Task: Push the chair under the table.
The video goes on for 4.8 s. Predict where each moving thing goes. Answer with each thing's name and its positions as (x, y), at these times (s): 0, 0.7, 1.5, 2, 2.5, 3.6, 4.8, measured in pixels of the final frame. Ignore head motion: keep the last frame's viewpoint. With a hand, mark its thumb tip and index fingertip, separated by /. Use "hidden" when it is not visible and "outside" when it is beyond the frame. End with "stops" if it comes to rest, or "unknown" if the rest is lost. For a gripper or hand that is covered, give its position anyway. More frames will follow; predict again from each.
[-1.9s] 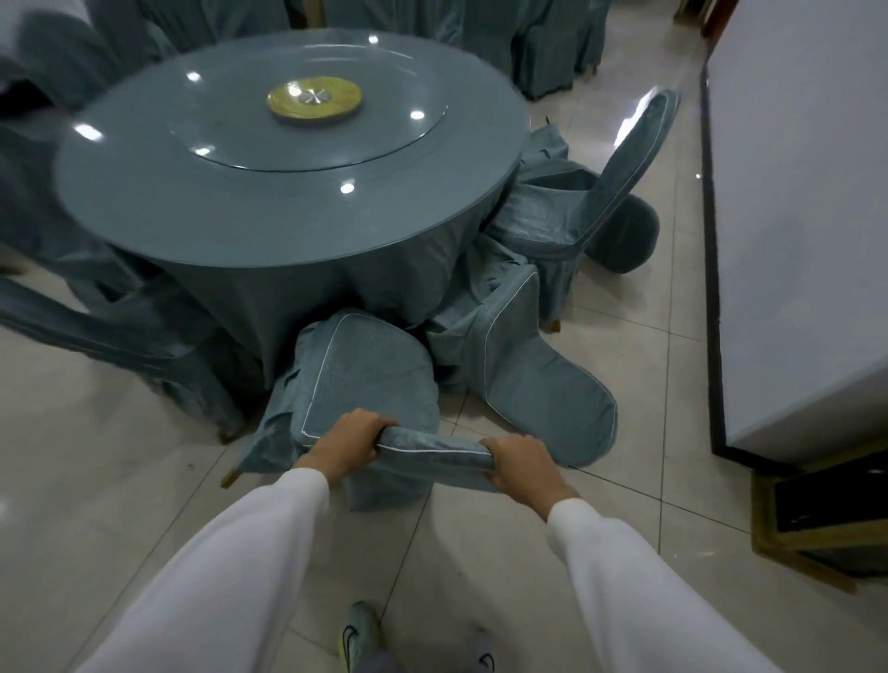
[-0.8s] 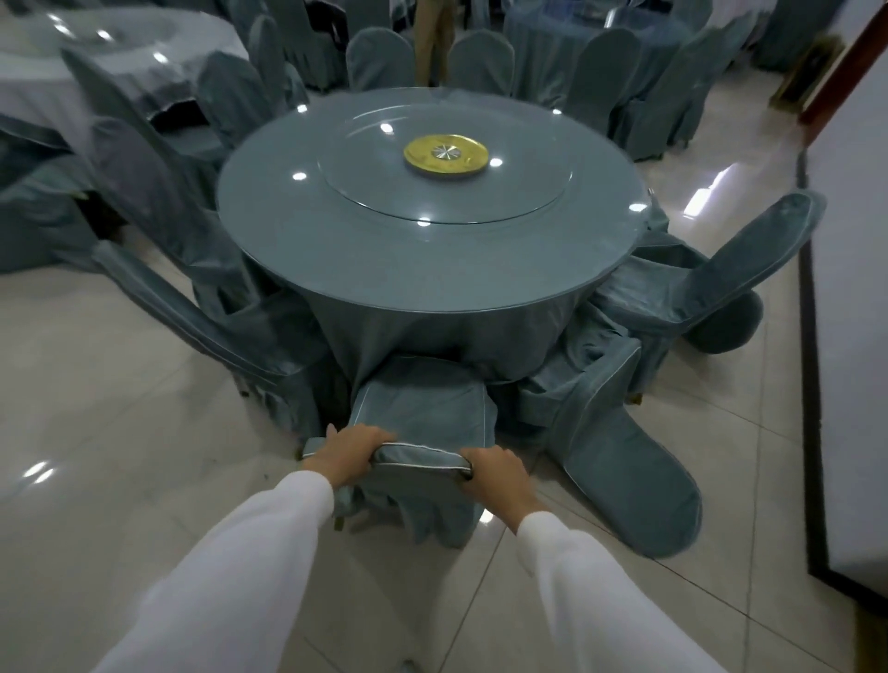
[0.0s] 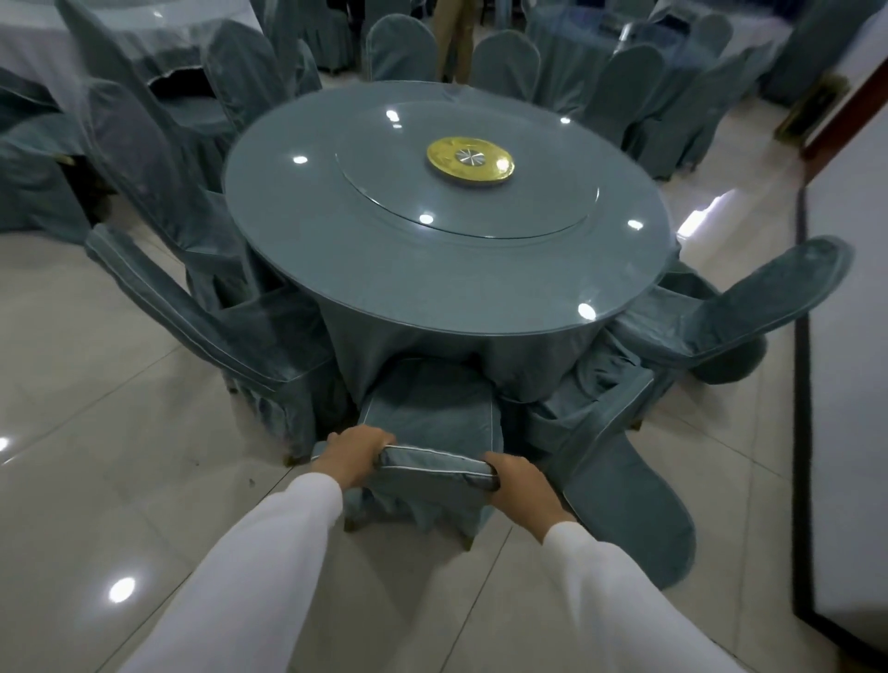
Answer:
left hand: (373, 460)/(394, 457) (564, 460)/(559, 446) (737, 405)/(753, 406) (739, 384)/(748, 386) (768, 447)/(773, 442) (638, 533)/(608, 540) (645, 539)/(623, 554)
right hand: (486, 489)/(482, 477) (646, 478)/(639, 474) (826, 443)/(816, 444) (843, 416)/(836, 419) (857, 432)/(850, 433) (680, 506)/(681, 488) unknown

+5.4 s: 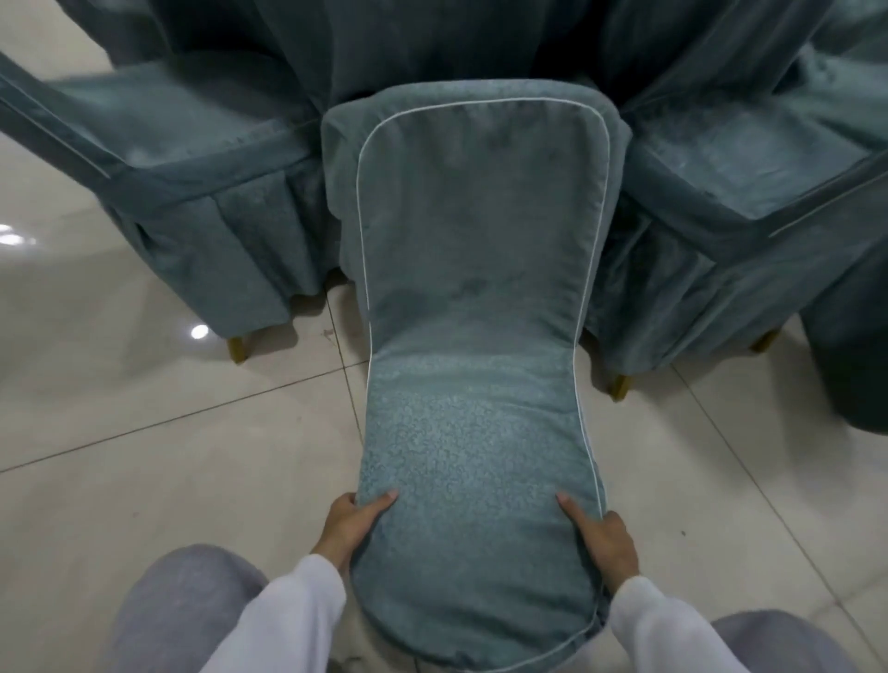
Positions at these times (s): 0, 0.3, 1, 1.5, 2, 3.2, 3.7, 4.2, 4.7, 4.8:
grey-green covered banquet chair: (475, 361) (477, 353) (472, 396) (472, 333) (464, 312) (474, 252) (444, 243) stops
left hand: (403, 496)/(388, 506) (372, 483)/(349, 508) (185, 546)/(147, 621) (23, 385)/(128, 380) (167, 20)/(194, 116) outside outside outside outside outside
right hand: (558, 495)/(581, 522) (629, 482)/(655, 523) (865, 573)/outside outside outside outside outside unknown

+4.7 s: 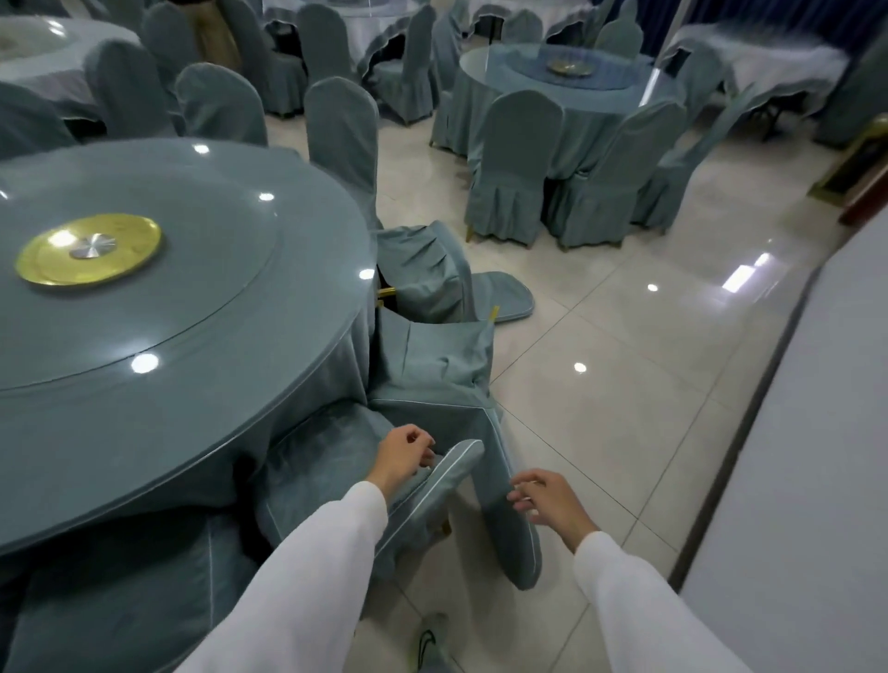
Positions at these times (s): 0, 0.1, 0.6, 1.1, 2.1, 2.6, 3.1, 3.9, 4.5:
grey-green covered banquet chair: (451, 402) (451, 402) (451, 402) (451, 402) (456, 400) (462, 383) (476, 383) (480, 362) (498, 333)
left hand: (421, 442)/(429, 451) (438, 429)/(445, 438) (489, 424)/(493, 423) (510, 429)/(516, 430) (495, 484)/(501, 483) (526, 456)/(517, 464) (549, 475)/(527, 466) (559, 390)/(543, 378) (601, 332)/(580, 325)
right hand: (525, 483)/(512, 486) (521, 460)/(508, 463) (549, 427)/(541, 432) (556, 445)/(552, 451) (516, 503)/(524, 497) (513, 447)/(521, 448) (519, 408)/(523, 409) (539, 350)/(554, 333) (573, 302)/(567, 290)

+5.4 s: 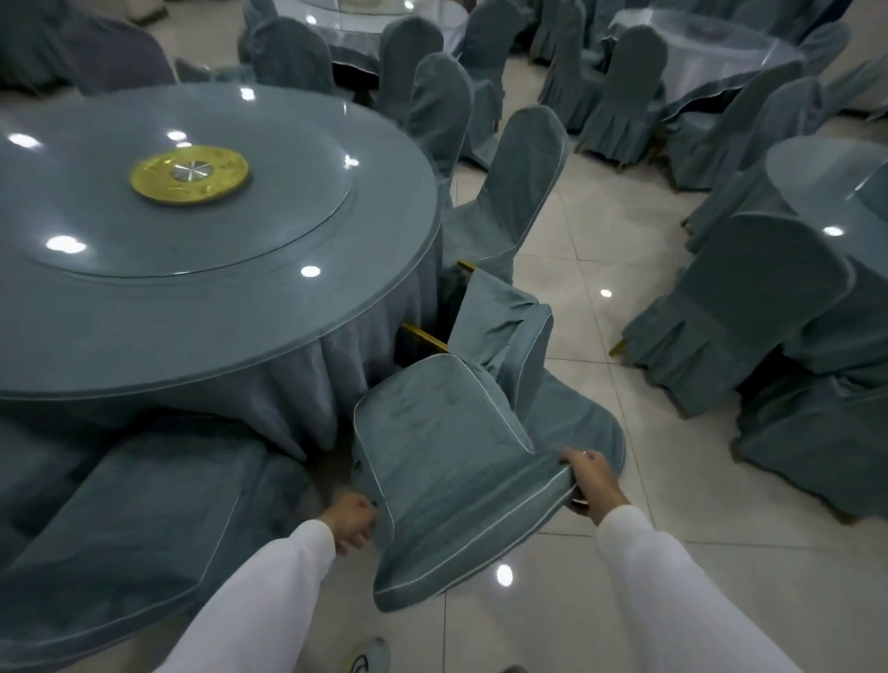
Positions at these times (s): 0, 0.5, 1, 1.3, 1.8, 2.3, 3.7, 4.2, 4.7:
grey-green covered banquet chair: (451, 479) (450, 464) (432, 466) (423, 465) (402, 475) (395, 482) (363, 489) stops
left hand: (373, 516)/(372, 522) (461, 543)/(454, 556) (423, 547)/(428, 559) (410, 554)/(407, 567) (377, 570)/(377, 575) (369, 558)/(370, 562) (631, 361)/(642, 354) (616, 331)/(621, 324) (656, 357)/(656, 353)
right hand: (558, 457)/(568, 457) (592, 435)/(595, 438) (565, 436)/(567, 442) (547, 431)/(553, 436) (523, 437)/(528, 443) (532, 442)/(538, 458) (719, 332)/(712, 337) (689, 294)/(686, 299) (704, 308)/(699, 313)

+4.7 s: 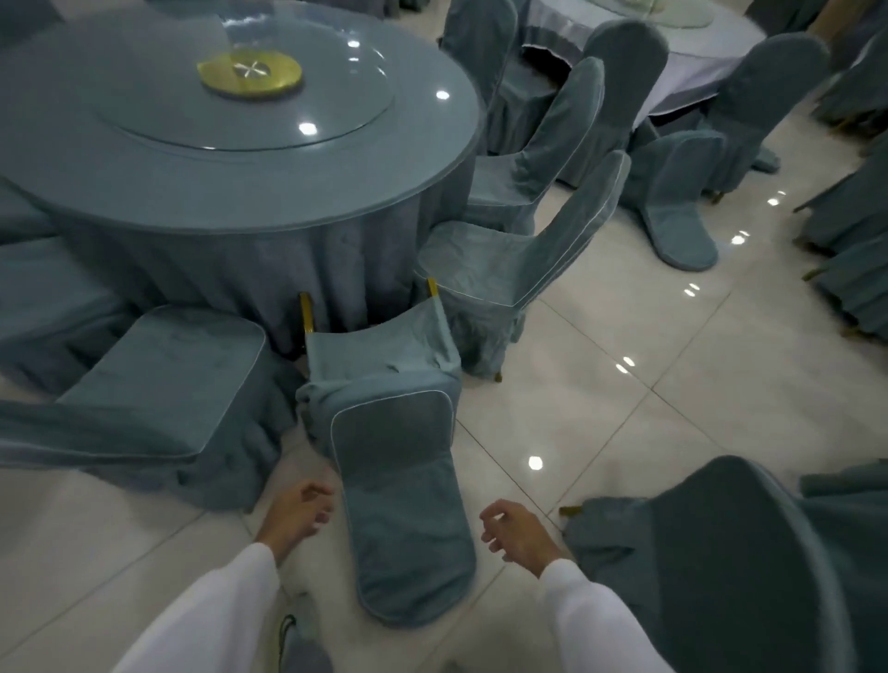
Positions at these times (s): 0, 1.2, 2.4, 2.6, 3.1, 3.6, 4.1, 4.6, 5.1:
grey-green covered banquet chair: (393, 451) (397, 468) (396, 459) (391, 453) (412, 456) (394, 500) (388, 517) (396, 486) (381, 428)
left hand: (323, 504)/(331, 500) (365, 559)/(345, 551) (365, 565)/(353, 571) (358, 556)/(353, 562) (371, 574)/(370, 593) (335, 631)/(336, 654) (339, 648)/(325, 657) (332, 623)/(333, 619) (299, 492)/(315, 500)
right hand: (486, 519)/(481, 520) (454, 563)/(473, 551) (462, 544)/(473, 562) (471, 533)/(476, 554) (514, 526)/(525, 546) (497, 588)/(512, 610) (504, 596)/(529, 614) (517, 567)/(528, 541) (488, 447)/(488, 451)

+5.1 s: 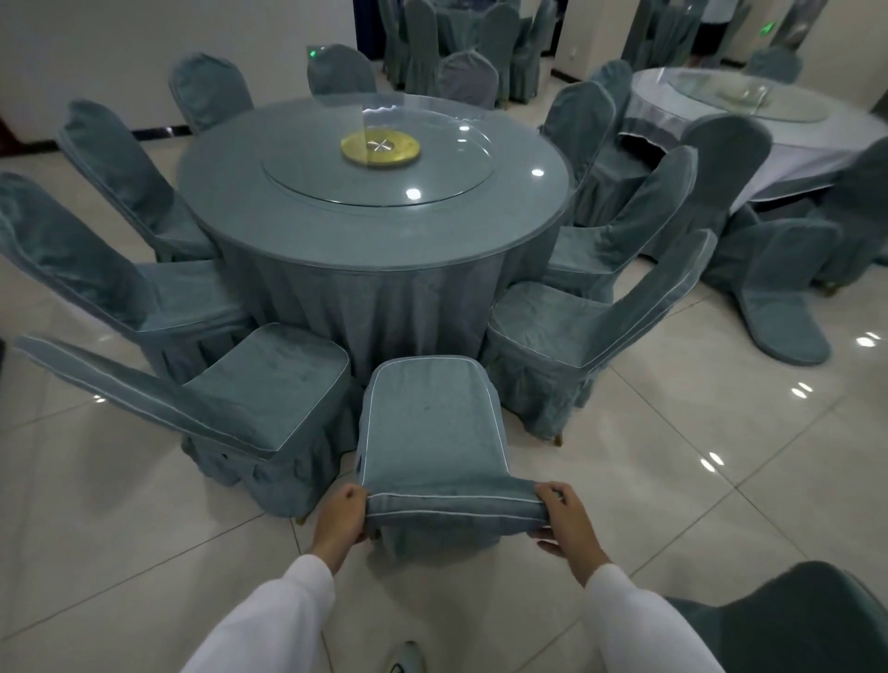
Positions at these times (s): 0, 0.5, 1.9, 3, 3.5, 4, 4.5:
grey-green covered banquet chair: (437, 458) (434, 425) (482, 388) stops
grey-green covered banquet chair: (576, 340) (576, 340) (576, 340) (573, 340) (561, 341) (554, 334) (559, 333)
left hand: (360, 490)/(372, 501) (367, 417)/(371, 426) (601, 282)/(609, 285) (646, 260)/(656, 254) (705, 274)/(681, 263) (679, 265)/(670, 257) (686, 275)/(669, 267)
right hand: (537, 487)/(537, 493) (526, 408)/(524, 419) (687, 291)/(679, 293) (701, 220)/(693, 226) (686, 240)/(695, 245) (681, 237)/(693, 239) (684, 231)/(684, 236)

